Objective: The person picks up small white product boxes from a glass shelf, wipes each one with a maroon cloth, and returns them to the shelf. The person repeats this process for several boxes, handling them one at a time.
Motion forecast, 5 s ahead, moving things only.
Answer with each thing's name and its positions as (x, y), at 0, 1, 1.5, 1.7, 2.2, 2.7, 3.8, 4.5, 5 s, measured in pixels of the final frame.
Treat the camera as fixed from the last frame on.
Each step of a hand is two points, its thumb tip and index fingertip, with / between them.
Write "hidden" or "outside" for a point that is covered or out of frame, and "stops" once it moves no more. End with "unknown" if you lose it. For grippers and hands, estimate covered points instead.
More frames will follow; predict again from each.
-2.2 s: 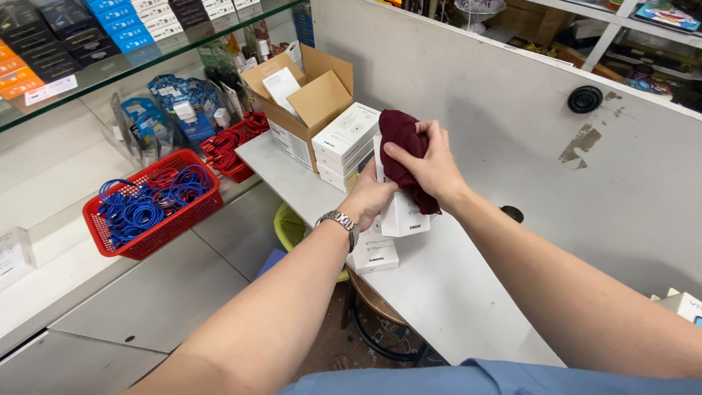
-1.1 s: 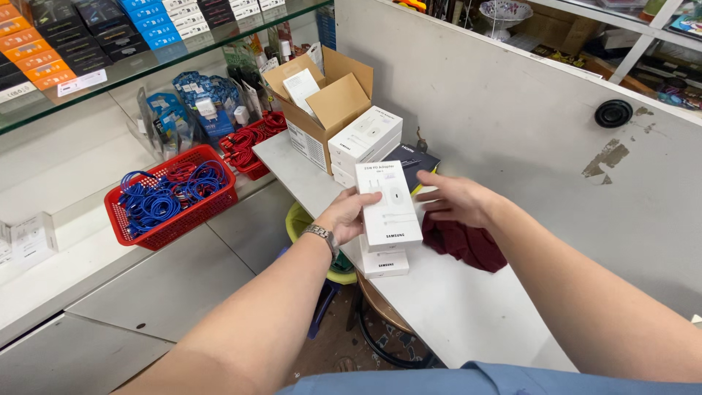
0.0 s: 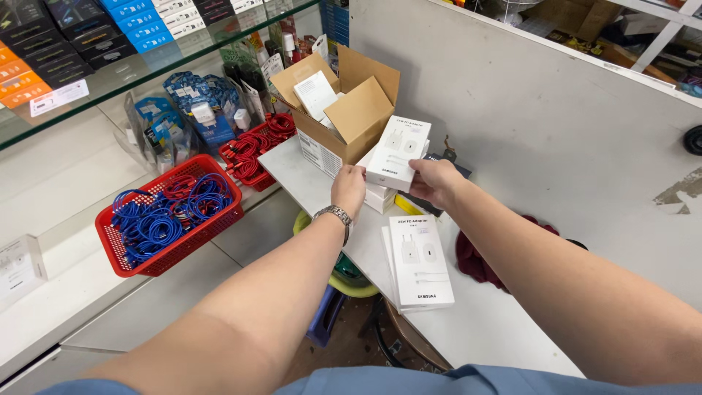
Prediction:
maroon cloth: (477, 258) (558, 218) (557, 224) (558, 263) (564, 261) (541, 250) (529, 246) (487, 252) (487, 252)
white Samsung adapter box: (398, 151) (463, 203) (464, 185) (470, 183) (490, 223) (510, 215) (470, 197) (424, 244) (425, 262)
white Samsung adapter box: (376, 191) (376, 191) (376, 191) (376, 191) (376, 191) (376, 191) (376, 191) (376, 191) (390, 156)
left hand: (359, 169)/(362, 173) (464, 193)/(450, 176) (449, 163)/(460, 166) (441, 158)/(448, 159) (495, 227)/(475, 188) (499, 227)/(501, 186) (436, 192)/(439, 187) (407, 218)/(399, 222) (354, 175)/(351, 177)
right hand: (414, 163)/(409, 170) (549, 175)/(540, 161) (519, 238)/(507, 213) (571, 223)/(561, 203) (548, 170)/(538, 158) (552, 178)/(533, 171) (555, 191)/(538, 168) (444, 245)/(448, 234) (416, 162)/(406, 168)

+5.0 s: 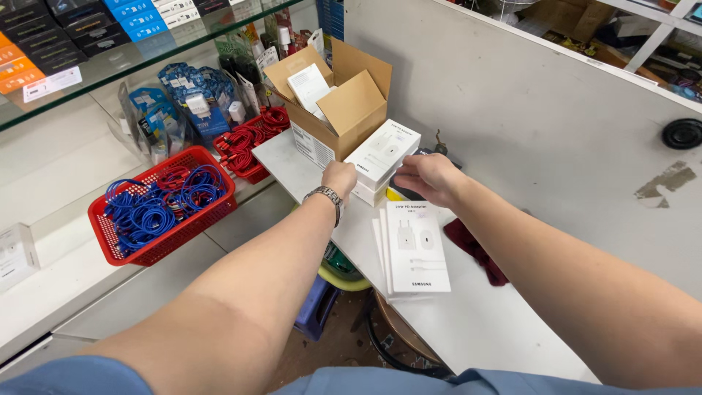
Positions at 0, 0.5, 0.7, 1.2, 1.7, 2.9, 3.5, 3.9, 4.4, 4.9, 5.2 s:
maroon cloth: (475, 250) (475, 250) (475, 250) (512, 245) (457, 209) (527, 230) (514, 243) (513, 262) (483, 269) stops
white Samsung adapter box: (383, 151) (390, 143) (403, 145) (478, 194) (461, 225) (493, 253) (437, 200) (440, 213) (419, 234) (425, 247) (425, 247)
white Samsung adapter box: (369, 189) (369, 189) (369, 189) (369, 189) (369, 189) (369, 189) (369, 189) (369, 189) (369, 189) (378, 162) (375, 162)
left hand: (348, 171)/(346, 173) (364, 152)/(364, 163) (385, 132)/(395, 146) (441, 161)/(449, 162) (416, 155)/(436, 160) (490, 202)/(478, 195) (382, 176)/(390, 178) (393, 180)/(400, 190) (402, 189)/(394, 203) (358, 165)/(353, 170) (353, 170)/(352, 173)
right hand: (409, 159)/(400, 165) (401, 161)/(401, 168) (431, 166)/(426, 165) (527, 207)/(537, 202) (455, 205)/(444, 178) (522, 181)/(491, 175) (513, 186)/(499, 170) (517, 193)/(522, 188) (433, 225)/(451, 206) (400, 130)/(403, 155) (390, 145)/(392, 170)

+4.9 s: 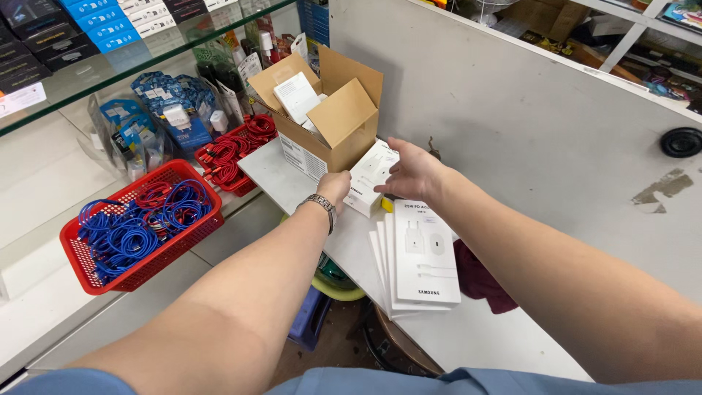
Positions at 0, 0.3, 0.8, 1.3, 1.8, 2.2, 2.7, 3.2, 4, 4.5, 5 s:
maroon cloth: (480, 280) (480, 280) (480, 280) (480, 280) (524, 238) (563, 188) (522, 185) (538, 166) (497, 258) stops
white Samsung adapter box: (372, 173) (370, 175) (373, 167) (423, 170) (478, 181) (470, 186) (484, 179) (518, 206) (476, 203) (426, 241) (435, 238)
left hand: (350, 175)/(344, 180) (345, 181)/(343, 183) (355, 152)/(349, 155) (405, 157)/(412, 160) (442, 165)/(453, 171) (465, 168)/(468, 168) (485, 182)/(459, 168) (506, 213)/(468, 177) (454, 198)/(424, 173) (410, 212)/(402, 220) (357, 174)/(347, 180)
right hand: (393, 140)/(396, 164) (382, 155)/(385, 179) (392, 164)/(387, 167) (475, 188)/(466, 187) (533, 222)/(541, 222) (539, 189)/(548, 187) (507, 199)/(528, 187) (534, 170)/(540, 171) (505, 179)/(481, 190) (432, 240)/(443, 219) (424, 128)/(418, 144)

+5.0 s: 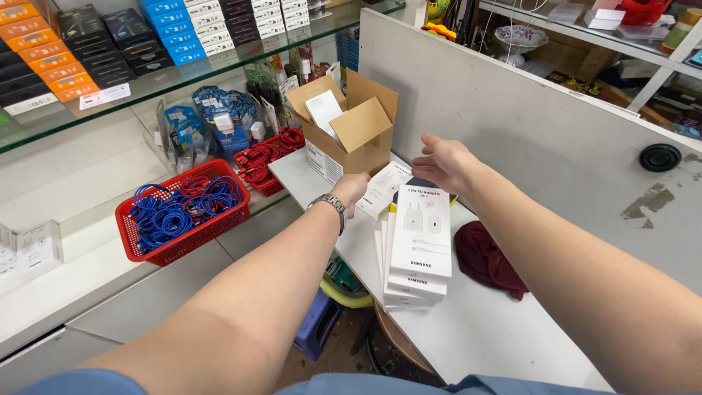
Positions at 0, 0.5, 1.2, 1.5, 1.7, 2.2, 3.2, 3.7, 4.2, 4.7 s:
maroon cloth: (489, 258) (489, 258) (489, 258) (489, 258) (489, 258) (489, 258) (569, 204) (615, 258) (601, 298) outside
white Samsung adapter box: (383, 189) (380, 179) (382, 169) (383, 161) (407, 143) (471, 140) (514, 220) (539, 237) (509, 183) (446, 204)
left hand: (368, 177)/(360, 183) (351, 187)/(353, 186) (364, 178)/(370, 186) (370, 167)/(379, 174) (376, 146)/(388, 152) (452, 128)/(459, 135) (512, 192)/(509, 191) (534, 213)/(522, 205) (496, 163)/(485, 159) (426, 170)/(420, 180)
right hand: (427, 136)/(424, 152) (382, 163)/(387, 190) (380, 153)/(383, 155) (379, 147)/(391, 156) (418, 132)/(421, 137) (522, 153)/(503, 155) (530, 204)/(531, 174) (554, 200)/(551, 180) (559, 250)/(556, 231) (464, 201)/(454, 206)

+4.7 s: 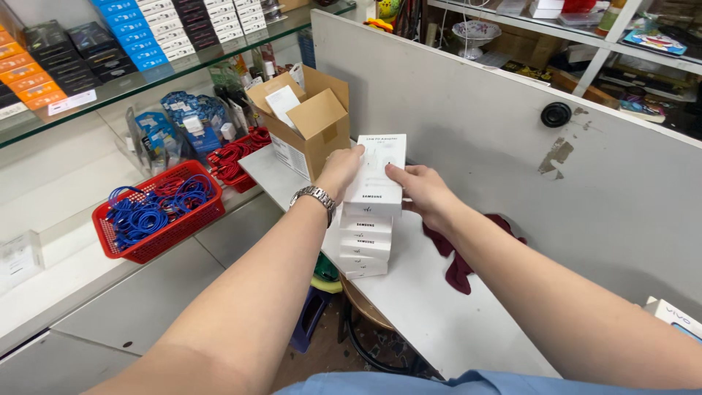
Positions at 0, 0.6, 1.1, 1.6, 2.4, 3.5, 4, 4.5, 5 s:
white Samsung adapter box: (366, 225) (372, 230) (310, 222) (119, 288) outside (32, 244) (28, 253) (5, 261) (5, 261)
white Samsung adapter box: (376, 173) (372, 185) (296, 175) (83, 246) outside (11, 231) (2, 231) outside outside
left hand: (362, 147)/(361, 159) (358, 176)/(358, 187) (281, 175)/(292, 182) (75, 248)/(109, 247) outside (10, 251)/(33, 251) outside/(25, 248) (1, 247)/(27, 249) outside/(16, 231)
right hand: (388, 167)/(387, 176) (383, 194)/(392, 197) (314, 183)/(313, 188) (100, 254)/(105, 254) outside (31, 236)/(46, 238) (22, 224)/(57, 232) (14, 218)/(28, 233) (26, 205)/(28, 220)

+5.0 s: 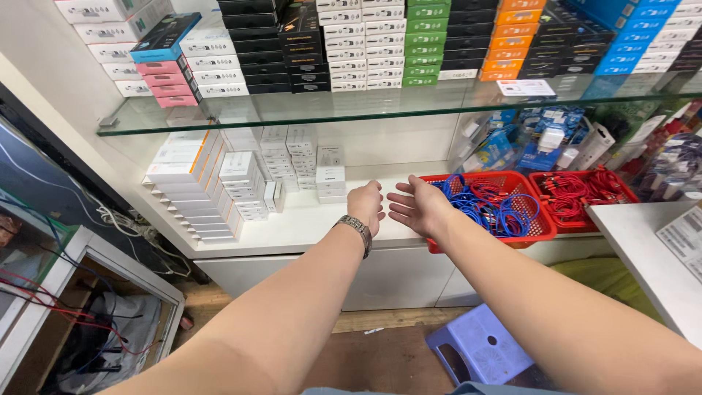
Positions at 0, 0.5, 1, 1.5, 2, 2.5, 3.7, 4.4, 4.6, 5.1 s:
white Samsung adapter box: outside outside outside outside outside outside (494, 369) (356, 278) (346, 243) (342, 189)
white Samsung adapter box: outside outside outside outside outside outside (512, 320) (350, 231) (341, 200) (338, 160)
left hand: (377, 184)/(380, 189) (469, 241)/(464, 235) (525, 333)/(520, 321) outside outside outside (492, 347)/(491, 338) (334, 251)/(339, 254) (330, 218)/(332, 222) (329, 170)/(330, 175)
right hand: (413, 178)/(396, 187) (480, 233)/(466, 228) (539, 330)/(515, 315) outside outside outside (536, 358)/(515, 343) (364, 253)/(361, 251) (352, 219)/(351, 222) (345, 167)/(342, 172)

